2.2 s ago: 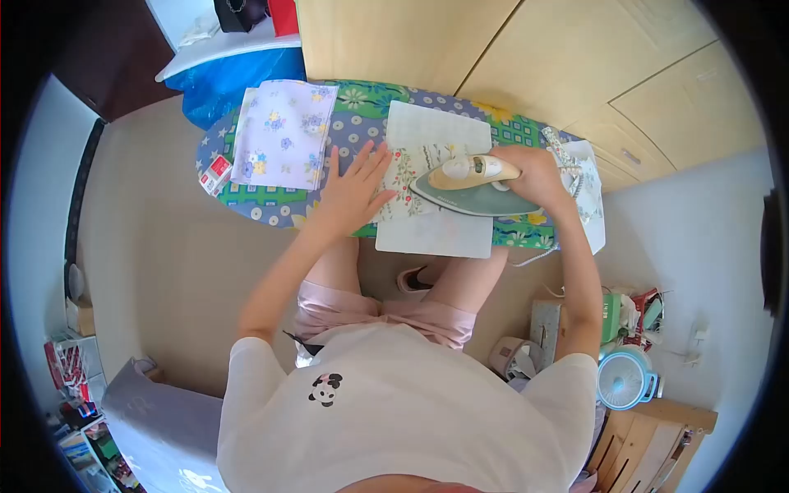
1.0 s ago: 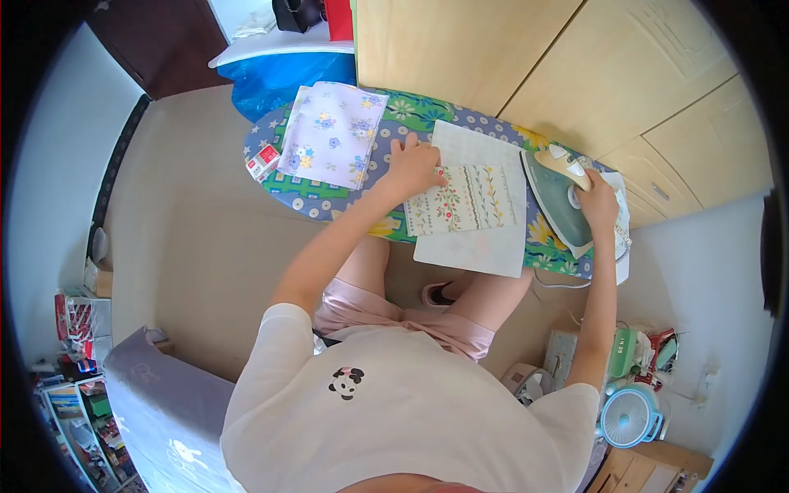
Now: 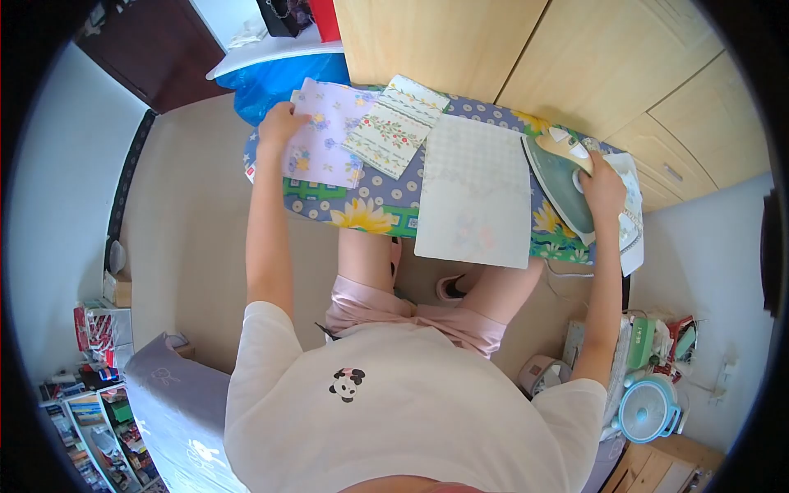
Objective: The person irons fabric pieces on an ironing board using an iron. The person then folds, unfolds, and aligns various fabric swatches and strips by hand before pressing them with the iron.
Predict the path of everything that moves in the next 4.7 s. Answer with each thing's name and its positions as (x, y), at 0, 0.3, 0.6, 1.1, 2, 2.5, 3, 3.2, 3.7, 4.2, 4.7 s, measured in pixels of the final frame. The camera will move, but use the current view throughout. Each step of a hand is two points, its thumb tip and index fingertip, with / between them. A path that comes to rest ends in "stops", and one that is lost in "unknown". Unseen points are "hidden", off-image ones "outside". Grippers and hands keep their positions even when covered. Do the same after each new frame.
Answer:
lavender floral fabric: (325, 133) (297, 86) (441, 147) (471, 241) (475, 247) (477, 255) (479, 258) (482, 251) (478, 256) (469, 249) (487, 233)
left hand: (304, 115)/(287, 113) (303, 73)/(288, 70) (453, 196)/(461, 165) (430, 203)/(434, 188) (433, 235)/(448, 227) (438, 257)/(441, 245) (422, 268)/(418, 268) (431, 263)/(430, 259) (418, 255)/(407, 253) (396, 230)/(386, 234) (411, 167)/(425, 171)
right hand: (584, 174)/(590, 156) (582, 172)/(589, 152) (488, 223)/(487, 188) (486, 250)/(501, 214) (499, 259)/(503, 246) (513, 263)/(504, 259) (515, 271)/(509, 263) (515, 270)/(509, 262) (511, 269)/(504, 262) (518, 261)/(516, 253) (531, 195)/(525, 195)

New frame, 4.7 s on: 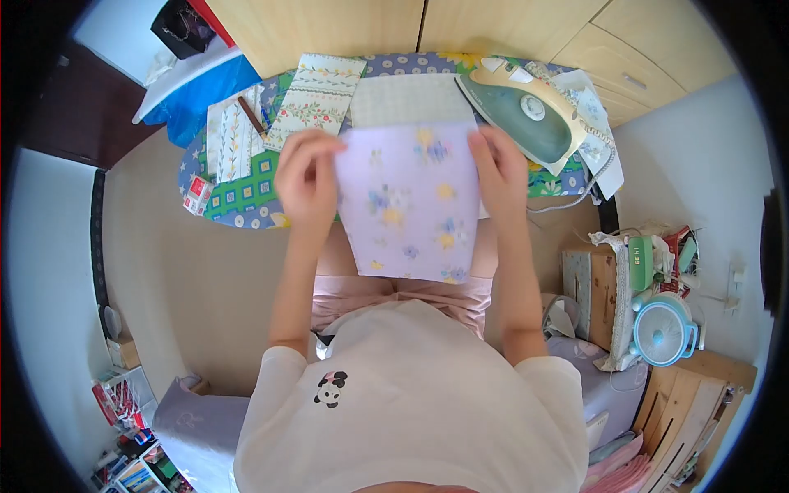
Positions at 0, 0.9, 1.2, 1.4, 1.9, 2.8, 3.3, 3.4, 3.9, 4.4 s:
lavender floral fabric: (409, 201) (404, 151) (404, 153) (403, 153) (400, 153) (401, 153) (402, 153) (403, 153) (395, 160) (397, 163)
left hand: (325, 148)/(339, 147) (362, 114)/(357, 98) (365, 128)/(367, 109) (356, 123)/(360, 113) (370, 149)/(368, 133) (365, 224)/(362, 209) (370, 216)/(370, 209) (367, 216)/(369, 210) (418, 237)/(425, 228) (419, 228)/(424, 221)
right hand: (471, 137)/(466, 138) (428, 130)/(444, 96) (440, 170)/(448, 144) (448, 169)/(448, 157) (441, 177)/(445, 160) (457, 205)/(455, 186) (457, 203)/(457, 195) (457, 203)/(457, 195) (474, 172)/(466, 160) (466, 202)/(455, 188)

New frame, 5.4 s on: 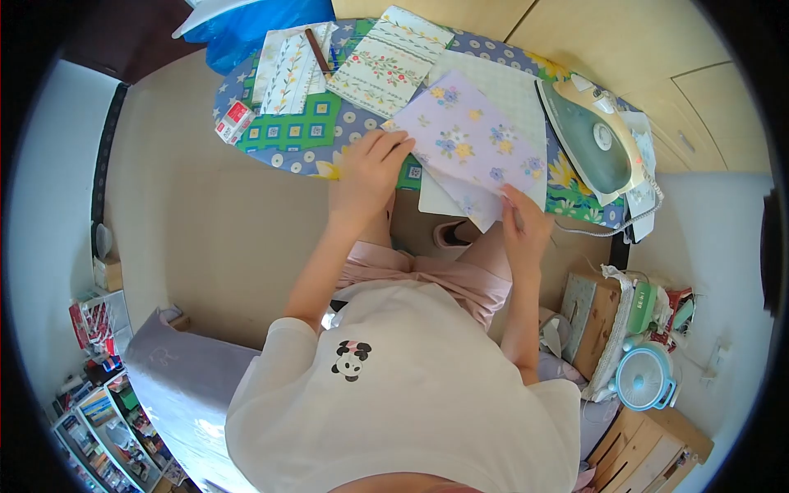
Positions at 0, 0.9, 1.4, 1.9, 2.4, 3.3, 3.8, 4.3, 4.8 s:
left hand: (400, 159)/(408, 144) (412, 174)/(415, 154) (414, 173)/(413, 153) (416, 170)/(413, 146) (416, 169)/(413, 146) (420, 174)/(421, 153) (423, 175)/(424, 156) (418, 178)/(426, 160) (416, 181)/(424, 160)
right hand: (506, 208)/(507, 191) (497, 223)/(489, 209) (498, 226)/(489, 210) stops

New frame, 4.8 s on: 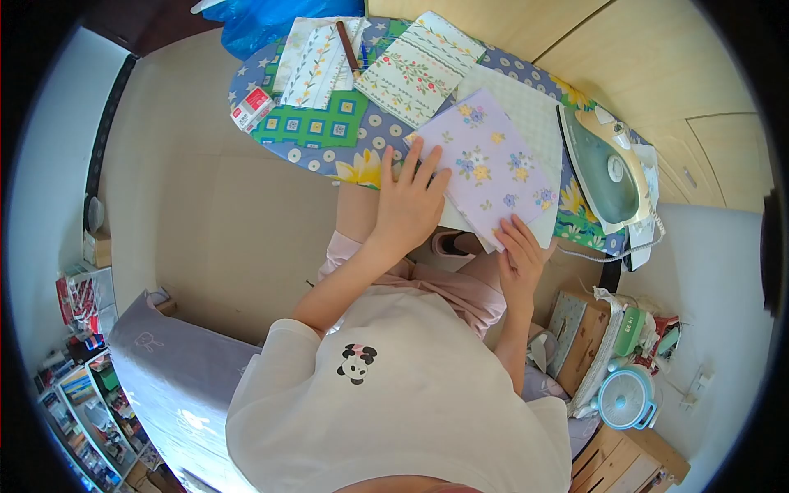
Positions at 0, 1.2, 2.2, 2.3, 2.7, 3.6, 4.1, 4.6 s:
lavender floral fabric: (482, 166) (489, 171) (539, 225) (538, 217) (551, 225) (550, 239) (473, 227) (490, 264)
left hand: (435, 193)/(446, 174) (473, 242)/(490, 227) (465, 201)/(465, 192) (455, 197)/(456, 189) (461, 194)/(468, 182) (456, 201)/(453, 205) (467, 256)/(471, 255) (474, 278)/(465, 290)
right hand: (503, 248)/(498, 234) (497, 245)/(489, 254) (603, 223)/(600, 214) (616, 225)/(613, 215) (635, 230)/(631, 220) (636, 265)/(632, 273) (468, 332)/(537, 252) (509, 278)/(514, 256)

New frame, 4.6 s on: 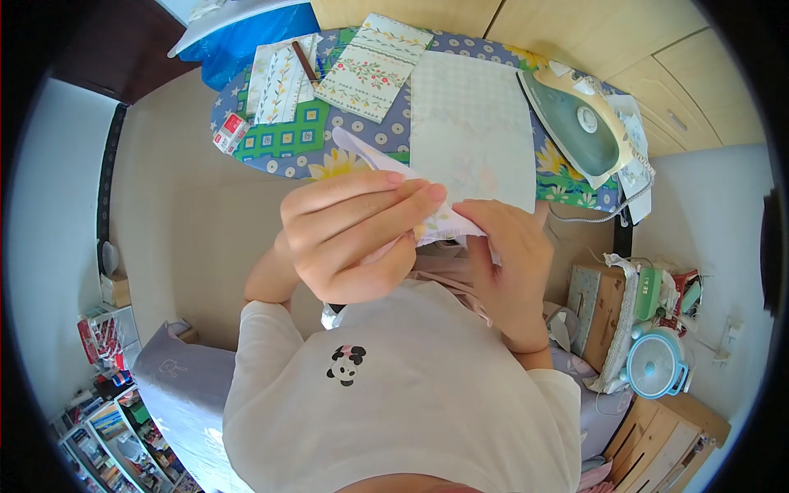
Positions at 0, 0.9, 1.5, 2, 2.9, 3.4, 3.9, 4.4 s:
lavender floral fabric: (432, 217) (447, 228) (442, 225) (446, 217) (441, 209) (414, 172) (415, 167) (418, 154)
left hand: (404, 226)/(394, 238) (424, 232)/(418, 236) (432, 208)/(442, 195) (431, 199)/(440, 188) (425, 181)/(432, 172) (319, 122)/(324, 107) (306, 108)/(319, 103) (291, 101)/(308, 96)
right hand: (472, 236)/(463, 209) (469, 238)/(456, 216) (469, 219)/(465, 206) (468, 209)/(467, 195) (465, 215)/(469, 198) (496, 212)/(500, 206) (498, 210)/(509, 206) (519, 178)/(511, 172)

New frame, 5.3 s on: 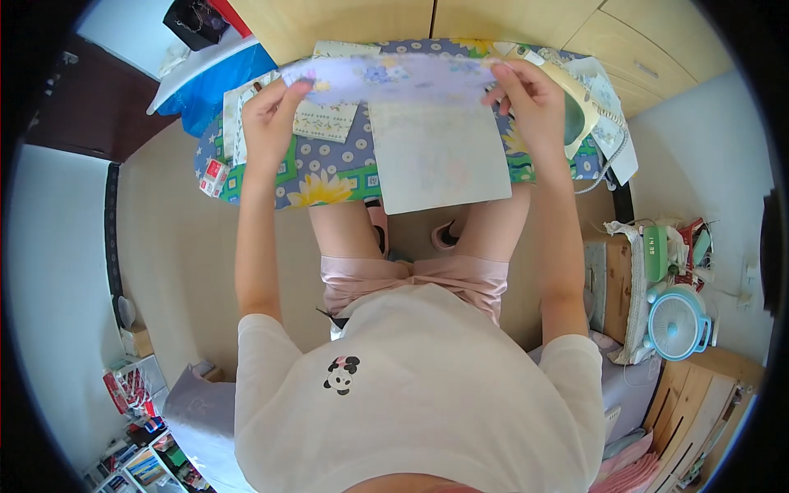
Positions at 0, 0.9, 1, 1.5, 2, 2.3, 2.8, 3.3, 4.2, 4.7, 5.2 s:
lavender floral fabric: (392, 79) (404, 126) (402, 127) (404, 126) (404, 128) (403, 128) (405, 132) (410, 128) (422, 124) stops
left hand: (302, 89)/(310, 90) (377, 141)/(391, 130) (422, 135)/(437, 121) (451, 125)/(449, 111) (434, 107)/(433, 81) (403, 87)/(394, 78) (420, 95)/(412, 87) (380, 91)/(374, 87) (397, 188)/(409, 167) (392, 181)/(393, 176) (391, 184)/(395, 174)
right hand: (493, 72)/(485, 71) (485, 171)/(471, 156) (486, 170)/(471, 156) (483, 177)/(472, 159) (476, 168)/(470, 155) (446, 79)/(443, 74) (438, 87)/(441, 81) (452, 96)/(458, 92) (471, 136)/(476, 131) (417, 194)/(417, 174) (411, 183)/(412, 177)

